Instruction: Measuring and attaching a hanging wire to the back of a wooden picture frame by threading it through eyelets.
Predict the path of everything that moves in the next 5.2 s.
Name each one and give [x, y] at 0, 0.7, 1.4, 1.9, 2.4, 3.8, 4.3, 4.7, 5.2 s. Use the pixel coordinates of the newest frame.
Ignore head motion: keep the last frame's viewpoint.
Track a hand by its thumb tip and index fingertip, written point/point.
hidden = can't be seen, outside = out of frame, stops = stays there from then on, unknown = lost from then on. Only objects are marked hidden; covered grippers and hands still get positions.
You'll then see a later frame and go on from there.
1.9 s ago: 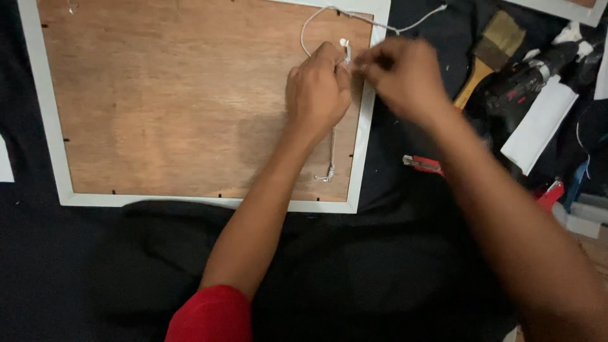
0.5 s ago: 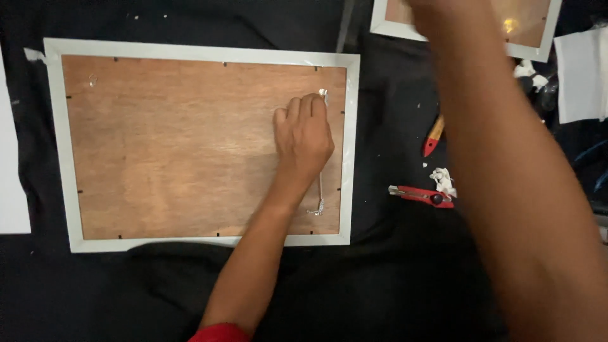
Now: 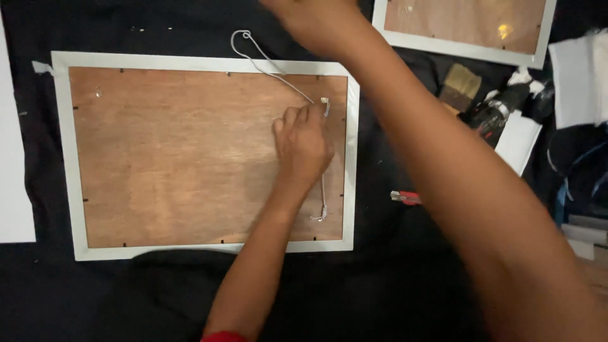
left hand: [325, 122]/[325, 110] [325, 128]/[320, 127] [326, 125]/[326, 121] [325, 127]/[326, 120] [324, 129]/[326, 119] [327, 127]/[325, 124] [326, 127]/[324, 122] [325, 127]/[325, 111] [326, 128]/[327, 106]

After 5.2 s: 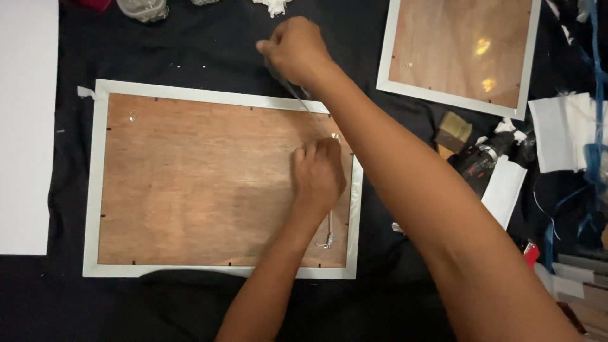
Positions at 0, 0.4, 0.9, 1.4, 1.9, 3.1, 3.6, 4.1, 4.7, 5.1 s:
white hanging cord: [335, 141] [335, 149] [340, 148] [337, 147] [338, 148] [339, 148] [340, 149] [341, 148] [343, 159] [343, 157]
left hand: [335, 159]/[337, 140] [332, 153]/[329, 153] [339, 154]/[336, 154] [338, 154]/[334, 153] [336, 155]/[334, 152] [331, 156]/[332, 151] [339, 156]/[336, 154] [347, 158]/[343, 159] [339, 148]/[340, 139] [340, 141]/[340, 141]
right hand: [267, 49]/[277, 52] [348, 147]/[351, 142] [345, 157]/[345, 152] [343, 154]/[344, 152] [345, 155]/[346, 148] [350, 153]/[349, 149] [353, 145]/[350, 143] [345, 147]/[344, 147] [348, 146]/[346, 147] [351, 145]/[350, 144]

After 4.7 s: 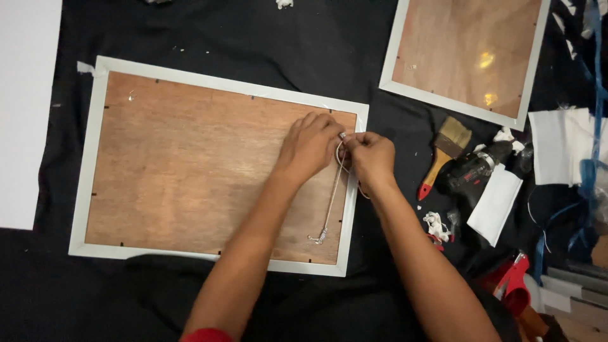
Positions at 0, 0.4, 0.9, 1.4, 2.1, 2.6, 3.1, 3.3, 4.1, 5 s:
white hanging cord: [341, 152] [341, 150] [345, 152] [342, 154] [345, 153] [346, 151] [343, 152] [342, 151] [341, 147] [307, 138]
left hand: [338, 141]/[339, 132] [340, 133]/[340, 134] [339, 133]/[339, 129] [339, 136]/[335, 135] [341, 141]/[338, 138] [342, 142]/[338, 140] [338, 143]/[336, 141] [327, 136]/[326, 134] [280, 114]/[286, 111] [134, 116]/[148, 122]

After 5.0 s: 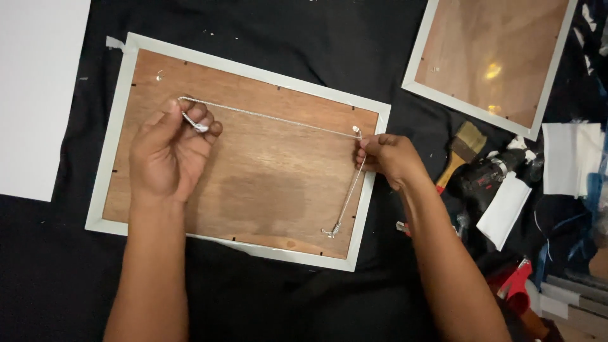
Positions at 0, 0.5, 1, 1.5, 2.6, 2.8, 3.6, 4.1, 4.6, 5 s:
white hanging cord: [333, 133] [348, 134] [350, 130] [350, 126] [367, 182] [374, 185] [366, 175] [365, 178] stops
left hand: [169, 100]/[182, 108] [265, 142]/[244, 130] [353, 187]/[355, 187] [327, 163]/[325, 150] [341, 276]/[338, 273] [332, 257]/[332, 244] [341, 237]/[336, 224] [338, 233]/[336, 222] [341, 228]/[340, 225] [340, 234]/[333, 228]
right hand: [360, 142]/[359, 144] [358, 141]/[356, 144] [359, 139]/[360, 142] [354, 133]/[353, 141] [351, 278]/[331, 234] [350, 267]/[349, 258] [361, 227]/[359, 223] [356, 228]/[353, 224] [356, 231]/[352, 226] [359, 234]/[353, 226]

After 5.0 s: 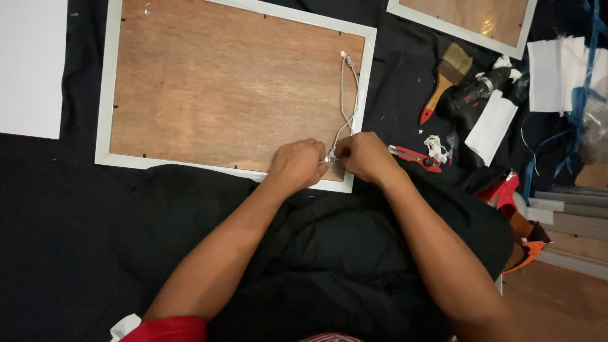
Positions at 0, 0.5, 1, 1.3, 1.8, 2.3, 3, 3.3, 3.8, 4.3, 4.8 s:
white picture frame with plywood back: [237, 91] [237, 91] [237, 91] [237, 91] [237, 91] [237, 91] [237, 91] [237, 91] [244, 100] [252, 91] [260, 78]
white hanging cord: [348, 114] [346, 115] [343, 115] [342, 119] [339, 123] [343, 119] [337, 117] [343, 122] stops
left hand: [324, 164]/[318, 160] [324, 164]/[320, 159] [321, 161]/[317, 160] [266, 156]/[257, 155] [271, 136]/[262, 133] [306, 155]/[302, 132] [306, 181]/[303, 173] [157, 75]/[136, 64] [118, 81]/[100, 102] [108, 74]/[104, 100] [103, 74]/[108, 94]
right hand: [343, 163]/[338, 157] [341, 159]/[337, 157] [340, 159]/[336, 154] [363, 129]/[359, 123] [354, 123]/[360, 119] [345, 125]/[346, 134] [351, 115]/[360, 119] [358, 114]/[371, 115] [357, 114]/[371, 112] [375, 98]/[380, 103] [396, 84]/[403, 83]

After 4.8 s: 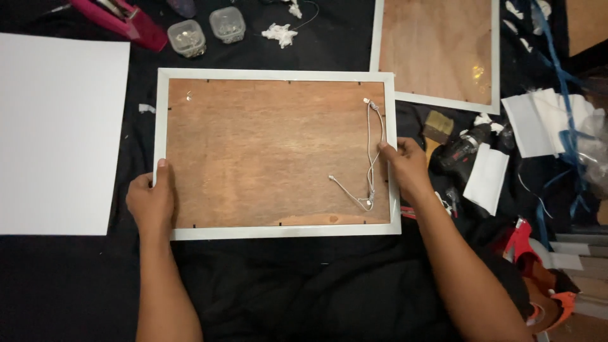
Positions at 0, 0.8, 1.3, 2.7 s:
white picture frame with plywood back: [278, 153] [273, 139] [277, 150] [359, 207]
left hand: [163, 163]/[161, 179] [160, 161]/[155, 172] [166, 164]/[157, 183] [213, 141]/[214, 159]
right hand: [384, 145]/[390, 145] [392, 137]/[397, 129] [387, 149]/[394, 135] [486, 279]/[450, 262]

